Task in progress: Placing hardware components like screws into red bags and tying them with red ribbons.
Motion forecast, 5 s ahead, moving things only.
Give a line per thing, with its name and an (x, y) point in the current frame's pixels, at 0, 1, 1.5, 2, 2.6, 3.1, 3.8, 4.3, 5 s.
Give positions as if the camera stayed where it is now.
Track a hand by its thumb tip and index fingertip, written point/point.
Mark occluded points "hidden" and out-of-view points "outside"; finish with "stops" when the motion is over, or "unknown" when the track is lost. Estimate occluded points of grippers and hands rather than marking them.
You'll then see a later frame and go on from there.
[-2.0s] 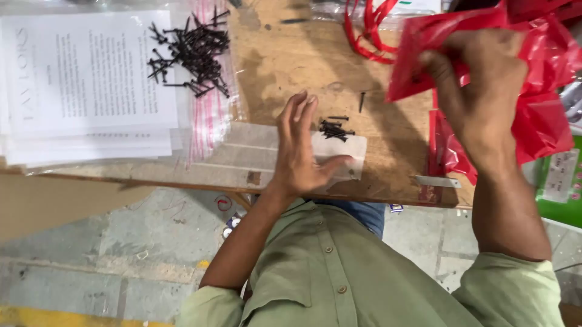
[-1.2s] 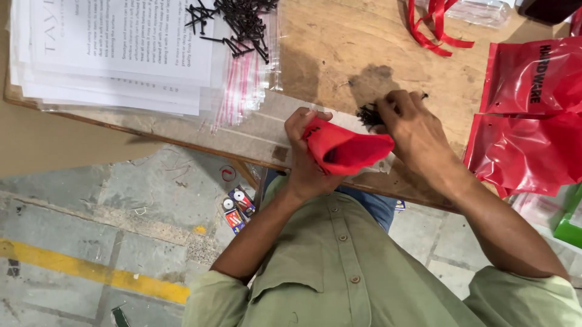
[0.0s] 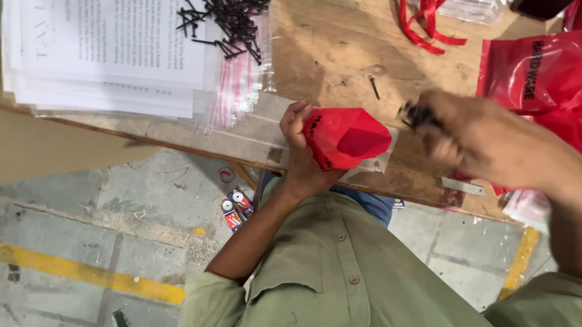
red plastic hardware bag: (346, 138) (335, 132) (335, 134) (342, 132) (350, 168) (351, 153) (364, 151) (374, 101) (361, 106)
left hand: (358, 159)/(306, 107) (350, 154)/(300, 107) (350, 153)/(301, 110) (356, 152)/(305, 107) (356, 200)/(314, 114) (354, 156)/(344, 109) (351, 150)/(356, 118) (343, 98)/(346, 103) (358, 116)/(357, 100)
right hand: (425, 136)/(432, 136) (399, 142)/(404, 126) (372, 91)/(381, 88) (395, 127)/(395, 127) (376, 150)/(335, 124) (375, 152)/(374, 118) (366, 144)/(362, 125) (390, 112)/(380, 101) (362, 117)/(363, 98)

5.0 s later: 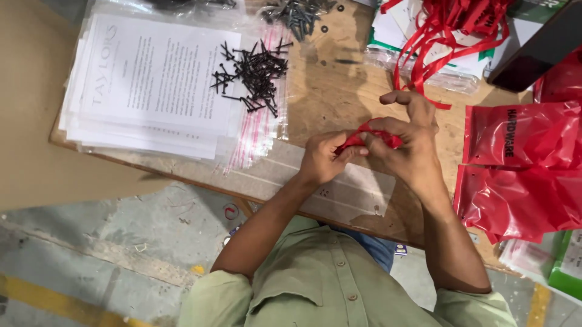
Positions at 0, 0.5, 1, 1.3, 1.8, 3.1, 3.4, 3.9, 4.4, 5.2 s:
red plastic hardware bag: (366, 138) (374, 128) (368, 126) (366, 126) (368, 131) (371, 140) (372, 144) (374, 144) (371, 144) (365, 144)
left hand: (364, 148)/(363, 135) (353, 137)/(356, 137) (358, 140)/(358, 126) (356, 137)/(357, 130) (348, 133)/(351, 131) (353, 135)/(358, 124) (344, 132)/(351, 132) (357, 138)/(353, 130) (346, 134)/(354, 127) (355, 146)/(359, 113)
right hand: (366, 145)/(367, 130) (395, 130)/(426, 94) (377, 141)/(375, 132) (392, 132)/(388, 124) (391, 133)/(389, 126) (389, 142)/(392, 134) (408, 140)/(400, 143) (400, 144)/(403, 138) (401, 141)/(402, 141) (380, 144)/(381, 138)

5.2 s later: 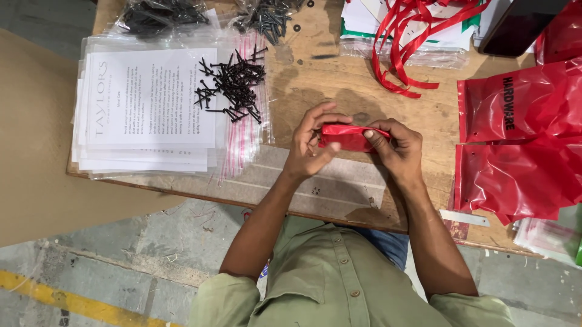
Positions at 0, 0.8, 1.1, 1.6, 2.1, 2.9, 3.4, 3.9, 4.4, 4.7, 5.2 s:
left hand: (339, 141)/(337, 108) (339, 132)/(341, 126) (335, 133)/(341, 130) (340, 139)/(342, 132) (345, 134)/(344, 128) (354, 144)/(356, 135) (347, 137)/(348, 131) (344, 138)/(347, 124) (341, 137)/(345, 127) (343, 137)/(344, 119) (344, 140)/(348, 130)
right hand: (368, 134)/(369, 128) (370, 134)/(373, 126) (372, 135)/(371, 128) (374, 136)/(369, 130) (366, 137)/(368, 122) (370, 132)/(368, 128) (361, 148)/(367, 130) (359, 142)/(362, 124) (364, 137)/(359, 131) (363, 138)/(359, 129) (359, 142)/(362, 125)

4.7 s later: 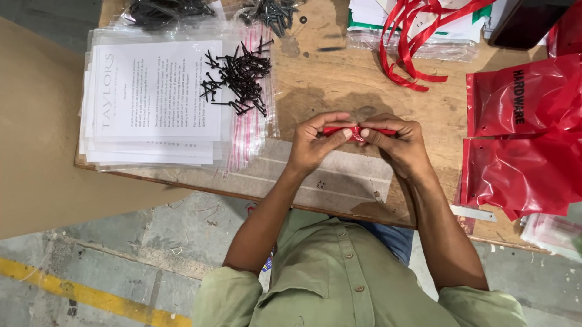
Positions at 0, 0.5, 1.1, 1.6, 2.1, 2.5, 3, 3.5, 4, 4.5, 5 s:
left hand: (346, 133)/(347, 115) (347, 136)/(351, 126) (345, 139)/(353, 132) (349, 142)/(352, 129) (346, 131)/(350, 129) (353, 148)/(355, 130) (352, 144)/(352, 133) (351, 144)/(353, 133) (352, 143)/(353, 137) (354, 145)/(345, 115) (353, 141)/(354, 131)
right hand: (366, 134)/(362, 124) (362, 137)/(366, 121) (364, 142)/(363, 133) (365, 137)/(361, 130) (359, 148)/(358, 131) (368, 139)/(366, 129) (365, 145)/(361, 136) (361, 149)/(360, 134) (360, 147)/(362, 137) (363, 143)/(364, 134) (362, 139)/(368, 131)

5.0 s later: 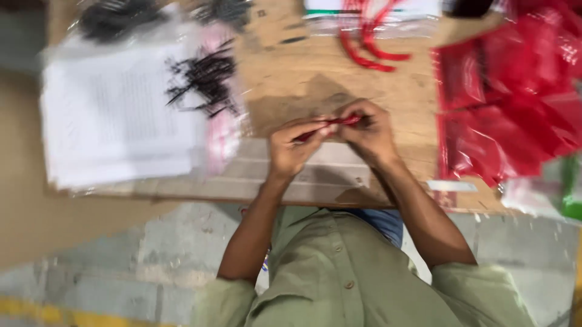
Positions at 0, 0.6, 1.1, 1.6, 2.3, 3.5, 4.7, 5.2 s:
red plastic hardware bag: (331, 125) (325, 148) (182, 221) (147, 278) (287, 226) (330, 229) (349, 210) (312, 209)
red ribbon: hidden hidden hidden hidden hidden hidden (332, 208) (264, 211)
left hand: (326, 133)/(325, 123) (312, 165)/(306, 152) (177, 231)/(161, 226) (145, 295)/(123, 299) (274, 232)/(262, 202) (318, 232)/(318, 215) (328, 227)/(329, 210) (311, 215)/(309, 197)
right hand: (337, 129)/(341, 120) (355, 134)/(341, 112) (325, 216)/(314, 212) (270, 219)/(259, 191) (294, 220)/(291, 215) (263, 28)/(261, 36) (349, 167)/(330, 163) (322, 192)/(315, 186)

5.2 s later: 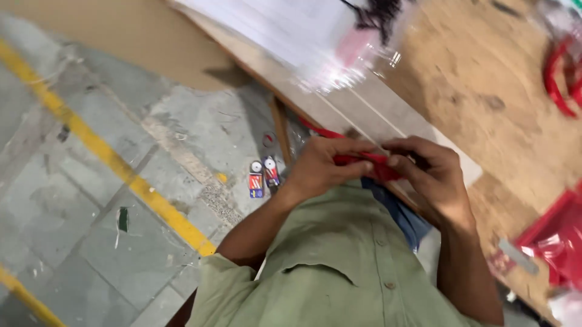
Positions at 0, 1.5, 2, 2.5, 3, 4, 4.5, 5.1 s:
red plastic hardware bag: (371, 164) (430, 136) (402, 147) (416, 170) (409, 152) (418, 140) (408, 151) (423, 142)
red ribbon: (323, 132) (418, 132) (421, 141) (324, 123) (351, 127) (340, 121) (336, 119) (352, 125)
left hand: (369, 168)/(378, 152) (409, 138)/(420, 127) (390, 140)/(397, 132) (398, 149)/(406, 140) (404, 152)/(411, 142) (398, 134)/(416, 118) (404, 159)/(419, 141) (428, 152)/(429, 144)
right hand: (394, 157)/(389, 147) (449, 154)/(446, 155) (455, 157)/(447, 161) (400, 177)/(401, 177) (434, 147)/(426, 140) (422, 162)/(433, 151) (438, 164)/(434, 160) (438, 160)/(436, 159)

